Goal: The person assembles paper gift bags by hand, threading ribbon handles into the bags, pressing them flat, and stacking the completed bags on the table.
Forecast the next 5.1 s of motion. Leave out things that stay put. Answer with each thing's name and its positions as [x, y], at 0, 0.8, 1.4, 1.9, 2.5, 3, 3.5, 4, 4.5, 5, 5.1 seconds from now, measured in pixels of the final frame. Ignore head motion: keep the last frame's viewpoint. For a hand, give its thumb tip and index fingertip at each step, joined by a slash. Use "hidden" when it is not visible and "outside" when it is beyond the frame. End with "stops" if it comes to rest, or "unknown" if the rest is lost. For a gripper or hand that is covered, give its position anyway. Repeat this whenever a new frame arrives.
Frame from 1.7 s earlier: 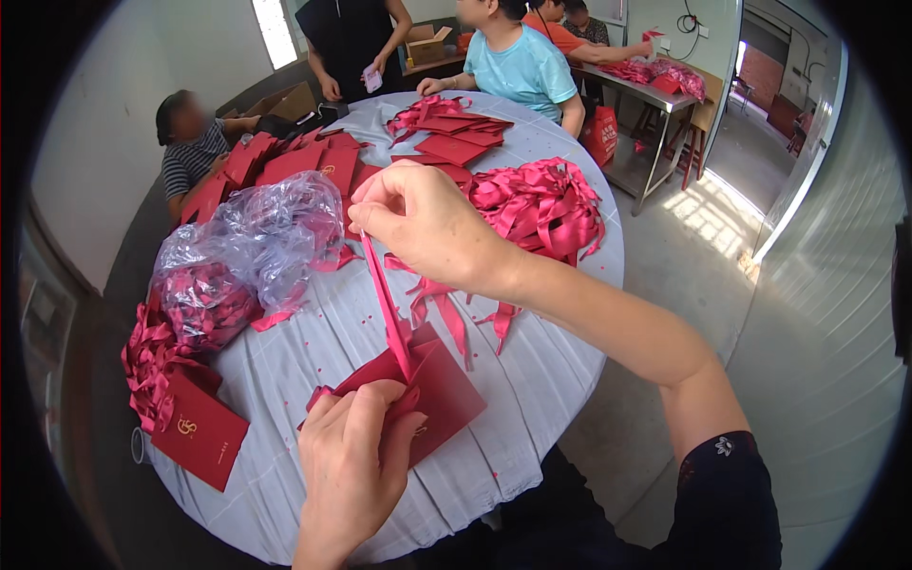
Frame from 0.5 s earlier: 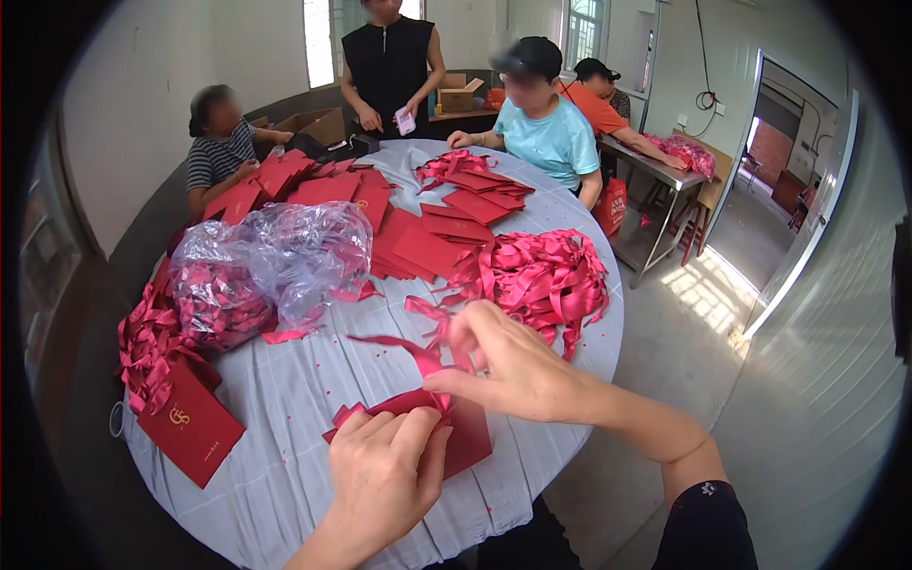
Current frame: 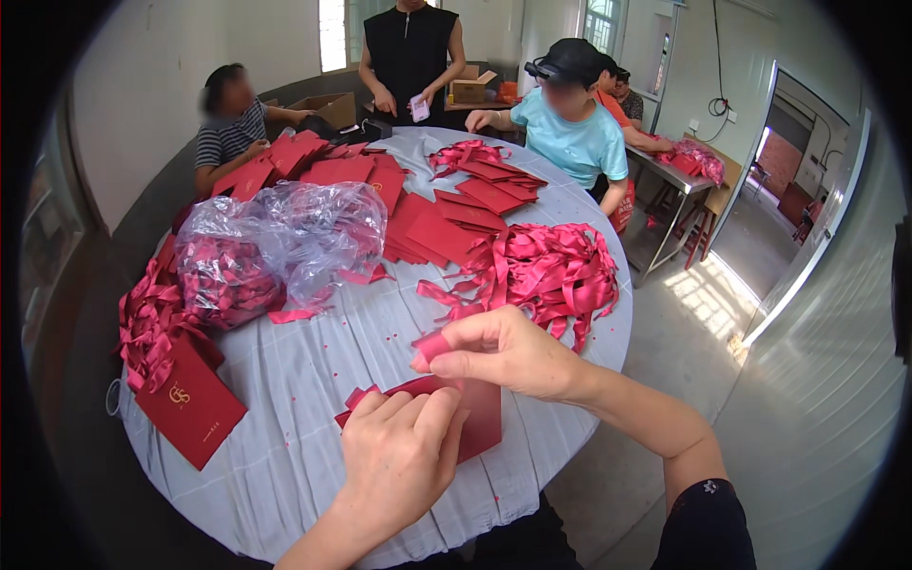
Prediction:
red paper gift bag with ribbon handles: [445, 422] [445, 419] [444, 421] [449, 457] [437, 477] [422, 496] [425, 500] [436, 506] [426, 498] stops
left hand: [458, 416]/[450, 406] [459, 415]/[450, 410] [460, 414]/[450, 412] [327, 421]/[354, 448] [343, 380]/[352, 368] [332, 376]/[322, 358] [438, 523]/[411, 455] [455, 533]/[426, 465] [456, 534]/[425, 464] [461, 538]/[430, 469] [460, 538]/[429, 471]
right hand: [437, 372]/[423, 368] [448, 283]/[424, 297] [441, 364]/[431, 376] [451, 346]/[436, 366] [426, 383]/[418, 397] [423, 415]/[423, 419] [435, 402]/[436, 397] [359, 423]/[365, 408] [367, 398]/[373, 392] [363, 395]/[373, 377] [363, 398]/[372, 378]

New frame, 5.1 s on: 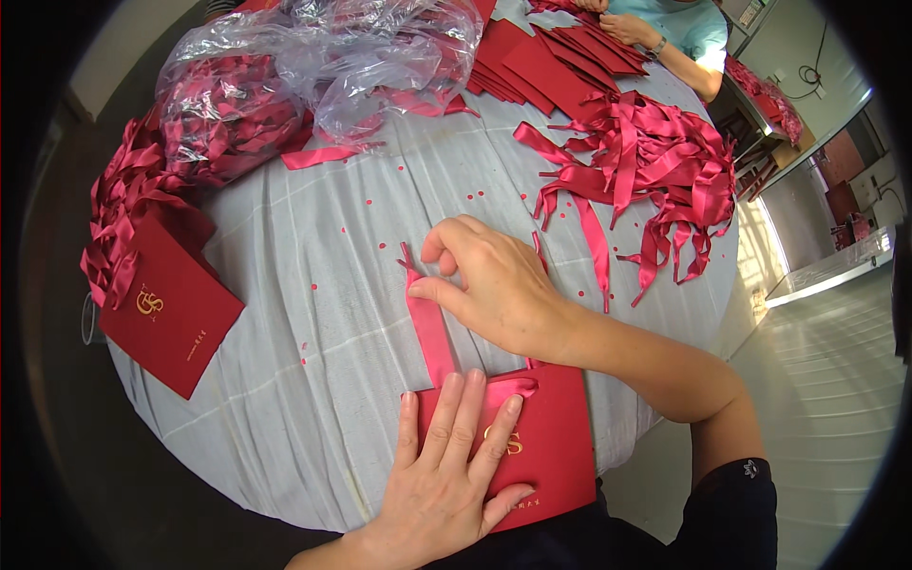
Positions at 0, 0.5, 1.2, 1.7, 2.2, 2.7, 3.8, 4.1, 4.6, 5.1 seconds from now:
red paper gift bag with ribbon handles: [506, 450] [507, 446] [513, 450] [568, 448] [490, 456] [472, 430] [473, 430] [470, 435] [471, 436] [476, 429]
left hand: [533, 491]/[510, 402] [529, 486]/[504, 397] [516, 479]/[495, 392] [504, 487]/[448, 384] [345, 455]/[306, 365] [557, 497]/[516, 414] [535, 469]/[502, 392] [534, 468]/[498, 393] stops
right hand: [421, 285]/[438, 255] [564, 308]/[572, 307] [555, 386]/[560, 352] [622, 366]/[625, 329] [350, 434]/[350, 385] [467, 344]/[450, 334] [466, 363]/[464, 354] [435, 373]/[439, 354] [373, 378]/[392, 362] [367, 368]/[386, 354]

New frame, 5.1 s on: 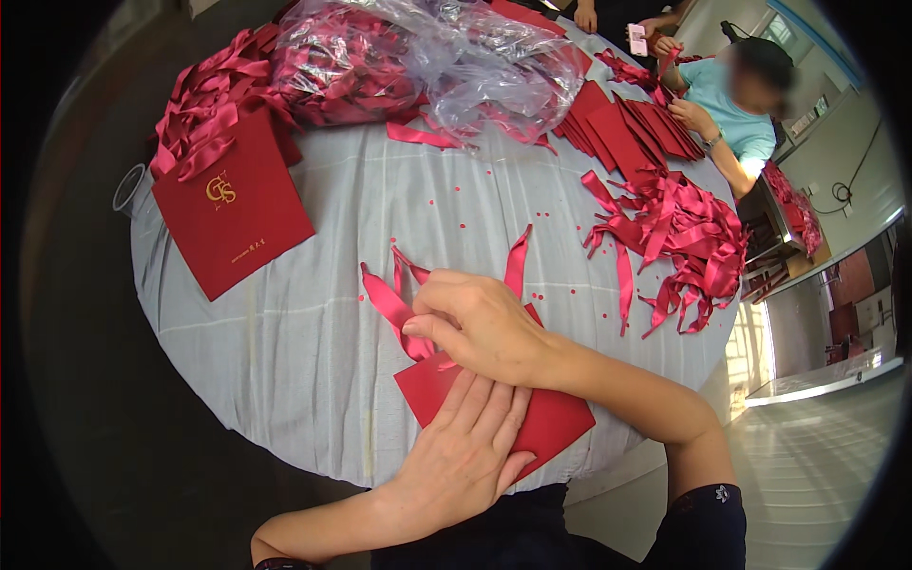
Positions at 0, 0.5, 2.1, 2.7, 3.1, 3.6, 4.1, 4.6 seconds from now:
red paper gift bag with ribbon handles: [496, 403] [498, 398] [499, 405] [508, 392] [532, 328] [545, 320] [517, 322] [522, 330]
right hand: [415, 322]/[435, 317] [467, 293]/[483, 287] [499, 317]/[525, 306] [507, 291]/[505, 320] [575, 230]/[556, 241] [587, 233]/[571, 231] [562, 238]/[566, 241] [569, 233]/[568, 244]

